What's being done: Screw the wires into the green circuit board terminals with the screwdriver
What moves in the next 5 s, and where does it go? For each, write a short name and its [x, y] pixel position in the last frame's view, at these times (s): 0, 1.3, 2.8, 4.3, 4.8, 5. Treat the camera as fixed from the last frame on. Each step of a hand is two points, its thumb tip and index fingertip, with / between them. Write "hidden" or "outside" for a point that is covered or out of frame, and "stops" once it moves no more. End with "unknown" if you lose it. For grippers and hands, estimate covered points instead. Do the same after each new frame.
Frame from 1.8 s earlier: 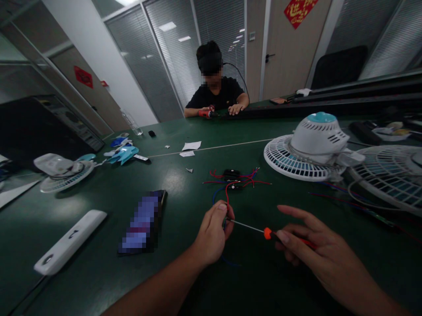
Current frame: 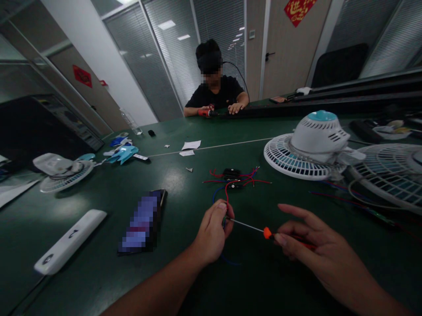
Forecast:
orange and black screwdriver: [272, 234] [283, 238] [276, 233] stops
right hand: [277, 231]/[274, 209] [308, 227]/[295, 216] [291, 218]/[276, 222] [287, 225]/[279, 217] stops

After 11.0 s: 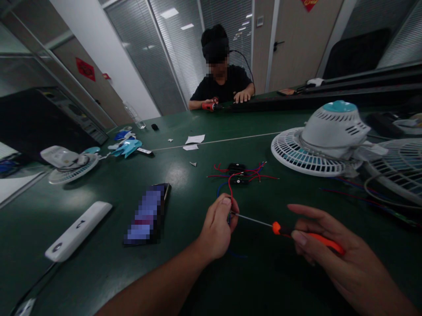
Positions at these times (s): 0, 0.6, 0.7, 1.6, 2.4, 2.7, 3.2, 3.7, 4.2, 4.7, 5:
right hand: [293, 229]/[286, 211] [293, 230]/[285, 213] [293, 228]/[285, 213] [296, 221]/[284, 213] [294, 222]/[285, 211] [294, 224]/[285, 210] [296, 225]/[286, 210] [295, 226]/[286, 211] stops

